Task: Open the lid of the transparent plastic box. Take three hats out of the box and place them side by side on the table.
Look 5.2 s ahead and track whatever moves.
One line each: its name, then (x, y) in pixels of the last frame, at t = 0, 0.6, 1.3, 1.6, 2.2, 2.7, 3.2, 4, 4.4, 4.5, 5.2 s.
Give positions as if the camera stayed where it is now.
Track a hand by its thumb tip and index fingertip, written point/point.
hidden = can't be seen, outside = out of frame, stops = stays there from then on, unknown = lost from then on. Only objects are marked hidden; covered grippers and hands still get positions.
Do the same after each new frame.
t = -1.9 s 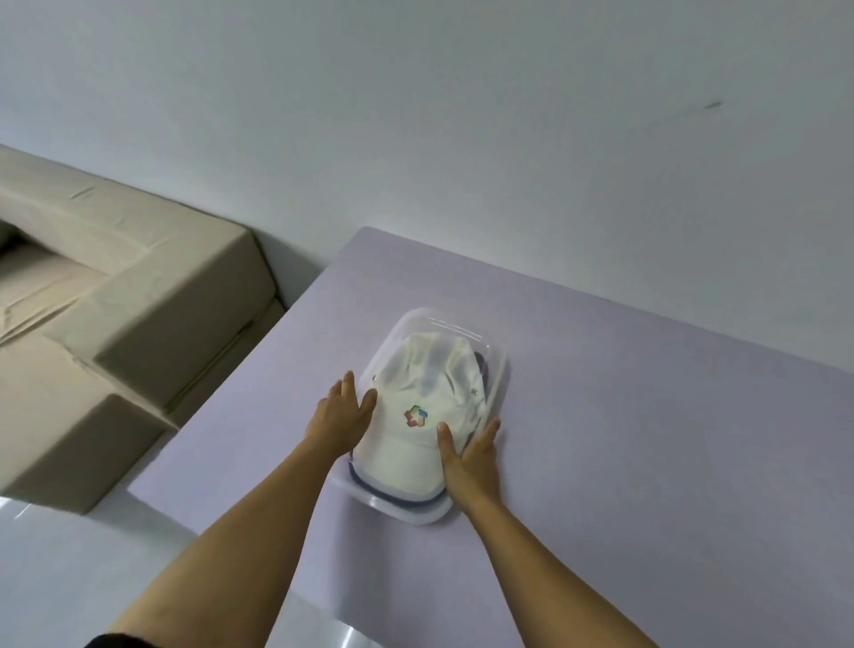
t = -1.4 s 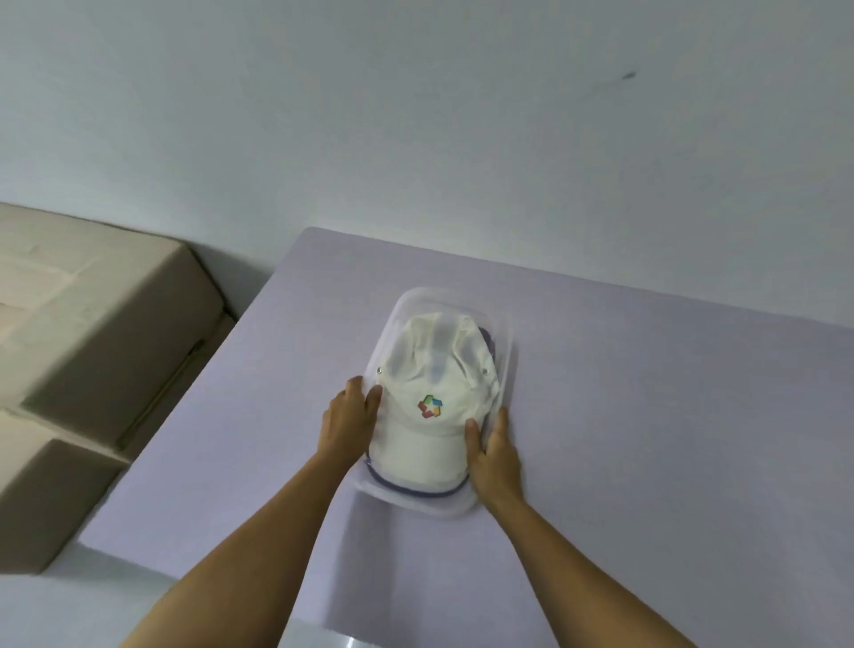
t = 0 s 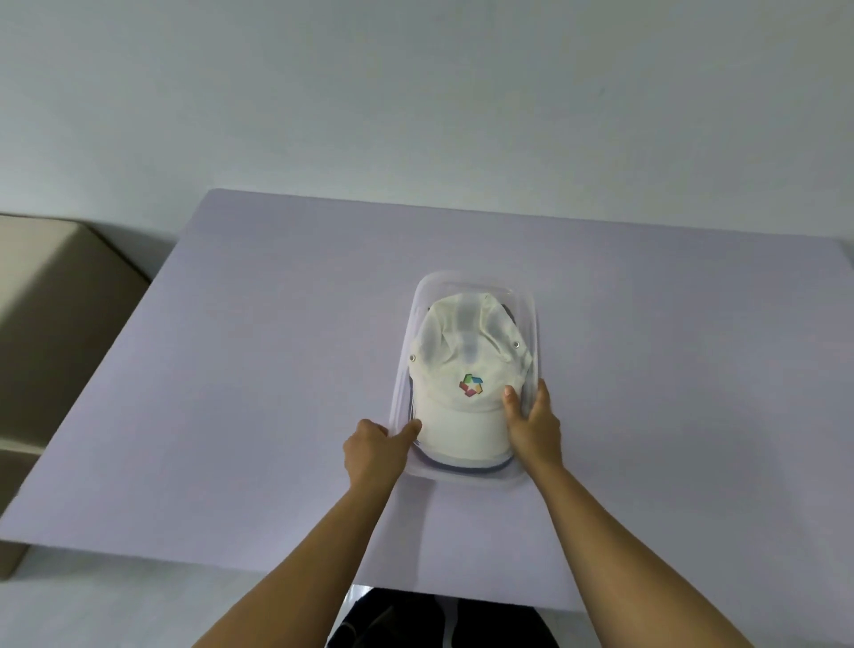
transparent plastic lid: (467, 375) (466, 375) (470, 371) (472, 364) (331, 344) (350, 369) stops
white cap with colorful logo: (468, 378) (470, 378) (470, 378) (470, 378) (470, 378) (470, 378) (470, 378) (466, 363) (617, 311) (643, 320) (637, 310)
left hand: (414, 419)/(385, 444) (413, 415)/(383, 441) (421, 388)/(391, 389) (418, 373)/(395, 363) (272, 363)/(261, 357) (296, 383)/(288, 383) (306, 383)/(286, 376) (425, 325)/(420, 330) (570, 269)/(564, 269) (593, 279)/(584, 282) (578, 283)/(567, 268)
right hand: (508, 387)/(540, 379) (512, 386)/(539, 378) (524, 383)/(532, 375) (566, 381)/(537, 377) (520, 415)/(538, 386) (524, 415)/(542, 384) (518, 410)/(541, 384) (506, 336)/(504, 338) (673, 294)/(663, 299) (689, 301)/(680, 307) (637, 309)/(639, 299)

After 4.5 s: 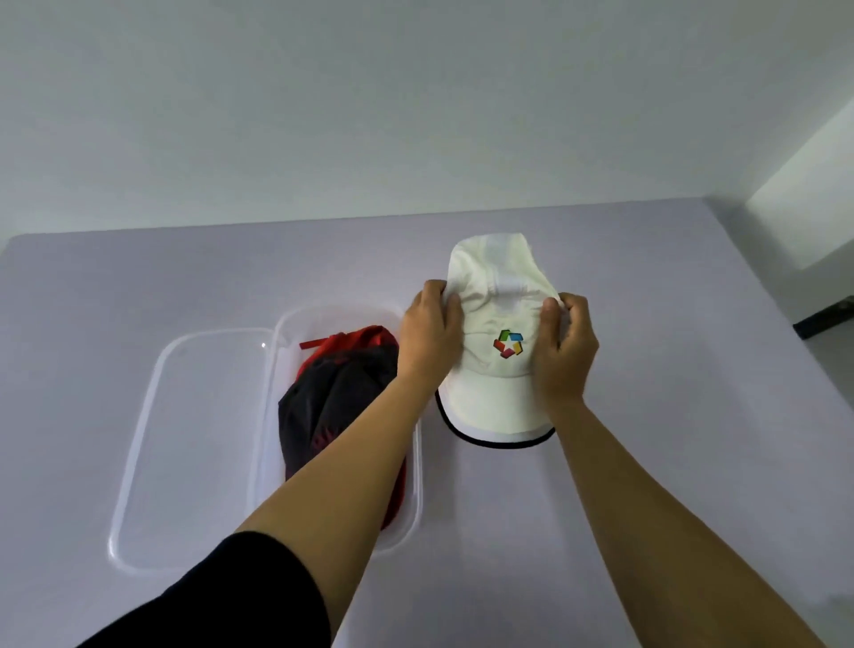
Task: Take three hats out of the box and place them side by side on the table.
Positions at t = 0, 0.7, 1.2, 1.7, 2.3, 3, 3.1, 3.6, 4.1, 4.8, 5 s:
dark cap with maroon brim: (334, 417) (334, 417) (345, 446) (341, 442) (489, 427) (533, 484) stops
red cap with black patch: (350, 342) (350, 342) (350, 342) (350, 342) (350, 342) (350, 342) (350, 342) (341, 424) (574, 319) (629, 351) (635, 350)
left hand: (453, 293)/(449, 296) (448, 295)/(438, 277) (300, 384)/(285, 355) (278, 368)/(265, 350) (269, 367)/(265, 349) (273, 366)/(264, 347) (272, 367)/(263, 347) (294, 356)/(296, 340) (575, 241)/(566, 234) (628, 294)/(609, 302) (633, 291)/(609, 277)
right hand: (555, 303)/(548, 310) (514, 312)/(516, 300) (365, 390)/(384, 384) (357, 392)/(364, 385) (578, 361)/(558, 362) (455, 368)/(461, 351) (379, 376)/(397, 349) (341, 353)/(343, 371) (638, 238)/(617, 242) (659, 293)/(653, 291) (663, 297)/(679, 277)

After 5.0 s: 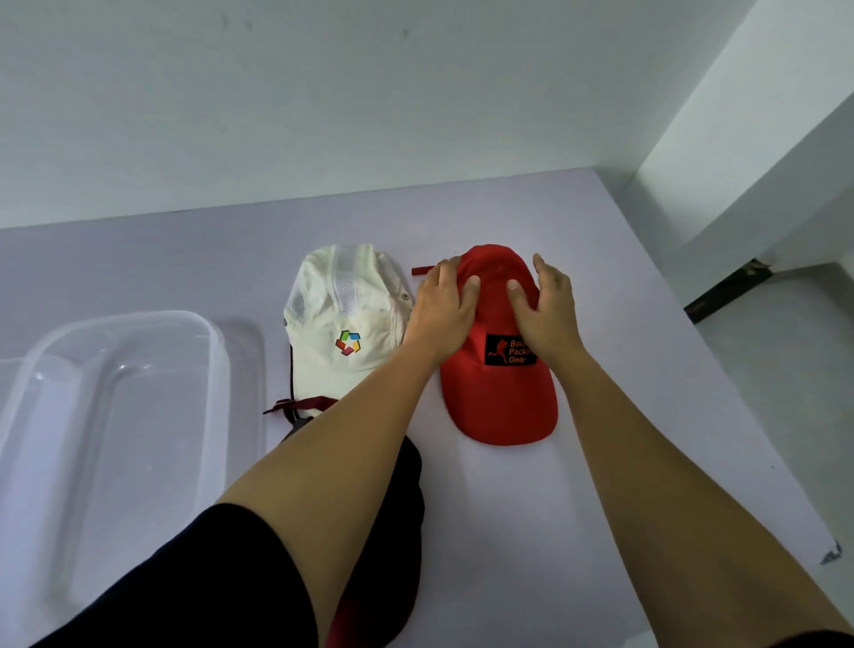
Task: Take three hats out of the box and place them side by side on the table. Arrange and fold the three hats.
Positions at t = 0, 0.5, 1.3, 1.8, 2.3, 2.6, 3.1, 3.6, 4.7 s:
dark cap with maroon brim: (387, 534) (387, 534) (378, 547) (374, 540) (364, 544) (348, 542) stops
left hand: (474, 277)/(457, 262) (345, 414)/(332, 365) (343, 527)/(319, 483) outside/(327, 591) outside/(302, 605) outside/(263, 620) outside/(293, 604) outside/(287, 615) outside
right hand: (514, 281)/(536, 256) (410, 430)/(421, 372) (399, 547)/(433, 477) outside/(437, 548) outside/(430, 573) outside/(427, 581) outside/(382, 595) outside/(404, 579) outside

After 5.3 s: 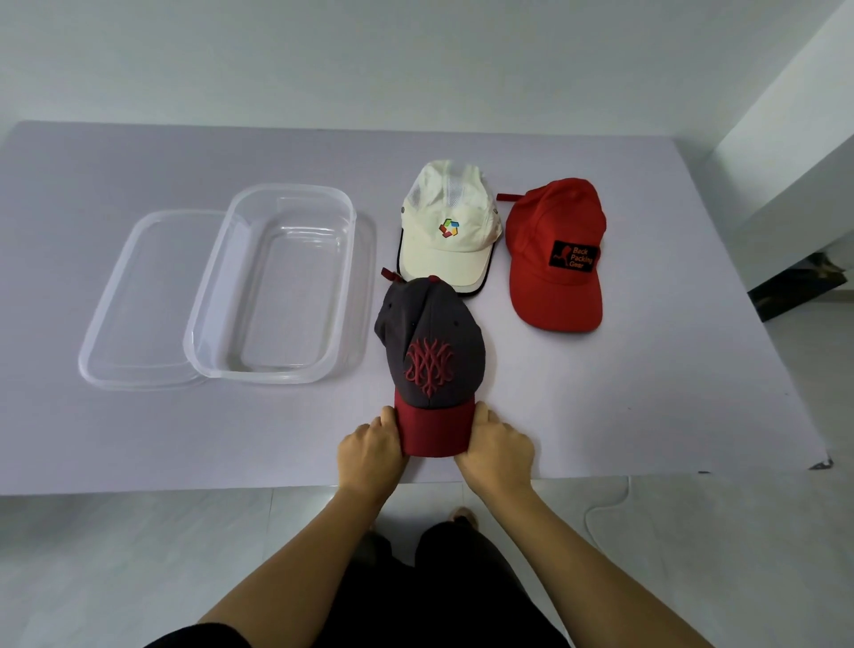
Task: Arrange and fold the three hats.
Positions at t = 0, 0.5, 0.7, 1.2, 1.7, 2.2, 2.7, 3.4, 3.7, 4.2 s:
dark cap with maroon brim: (432, 365) (443, 349) (443, 347) (444, 346) (448, 346) (448, 344) (445, 337) (445, 362) (451, 366) (450, 382)
left hand: (393, 461)/(388, 451) (391, 417)/(405, 402) (399, 412)/(402, 405) (433, 393)/(419, 380) (389, 372)/(413, 367) (400, 390)/(407, 366) (426, 395)/(398, 346) (419, 432)/(404, 370) (418, 387)/(402, 333) (442, 336)/(430, 323)
right hand: (457, 439)/(474, 437) (481, 437)/(493, 427) (492, 435)/(496, 423) (490, 434)/(497, 421) (493, 437)/(501, 424) (498, 434)/(503, 418) (465, 398)/(498, 342) (474, 426)/(495, 362) (510, 406)/(514, 355) (465, 381)/(481, 327)

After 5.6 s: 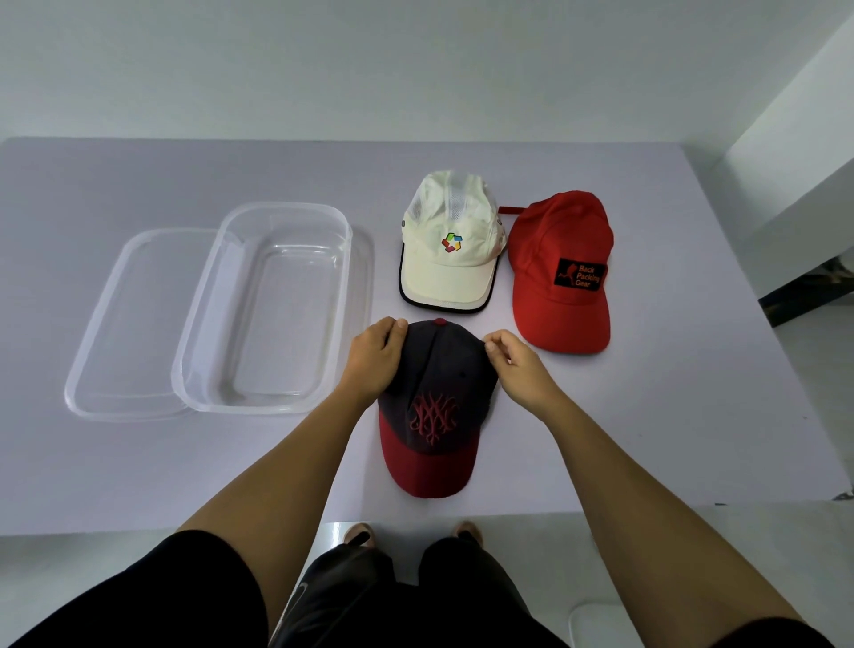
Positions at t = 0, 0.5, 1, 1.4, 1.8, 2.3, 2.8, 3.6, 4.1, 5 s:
dark cap with maroon brim: (434, 408) (426, 392) stops
red cap with black patch: (562, 271) (562, 271) (566, 269) (560, 269) (563, 271) (566, 255) (571, 249) (573, 254) stops
left hand: (400, 319)/(395, 351) (424, 272)/(432, 259) (538, 324)/(529, 279) (544, 353)/(532, 317) (544, 346)/(534, 320) (540, 301)/(530, 262) (561, 307)/(551, 263) (524, 301)/(517, 258) (552, 314)/(541, 268) (557, 316)/(536, 268)
right hand: (490, 344)/(482, 349) (501, 314)/(504, 290) (578, 349)/(610, 289) (581, 348)/(603, 304) (598, 352)/(608, 317) (575, 314)/(603, 275) (577, 304)/(603, 256) (604, 312)/(625, 269) (589, 309)/(598, 274) (584, 320)/(617, 267)

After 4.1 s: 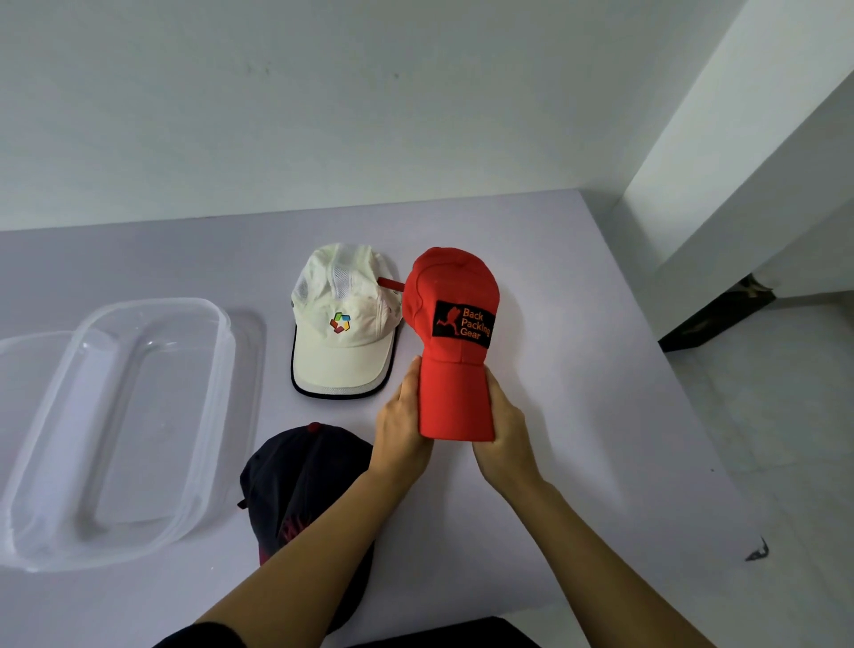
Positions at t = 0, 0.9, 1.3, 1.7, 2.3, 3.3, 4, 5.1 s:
red cap with black patch: (452, 339) (449, 340) (442, 346) (458, 334) (454, 402) (477, 415) (464, 425) (459, 437)
left hand: (430, 403)/(417, 353) (431, 408)/(405, 358) (430, 409)/(406, 358) (418, 409)/(402, 357) (424, 475)/(429, 415) (482, 397)/(470, 377) (449, 357)/(445, 374) (337, 327)/(336, 303)
right hand: (457, 402)/(469, 359) (459, 409)/(486, 351) (466, 411)/(484, 354) (476, 402)/(500, 347) (487, 475)/(485, 409) (493, 374)/(521, 334) (499, 345)/(501, 378) (412, 328)/(409, 309)

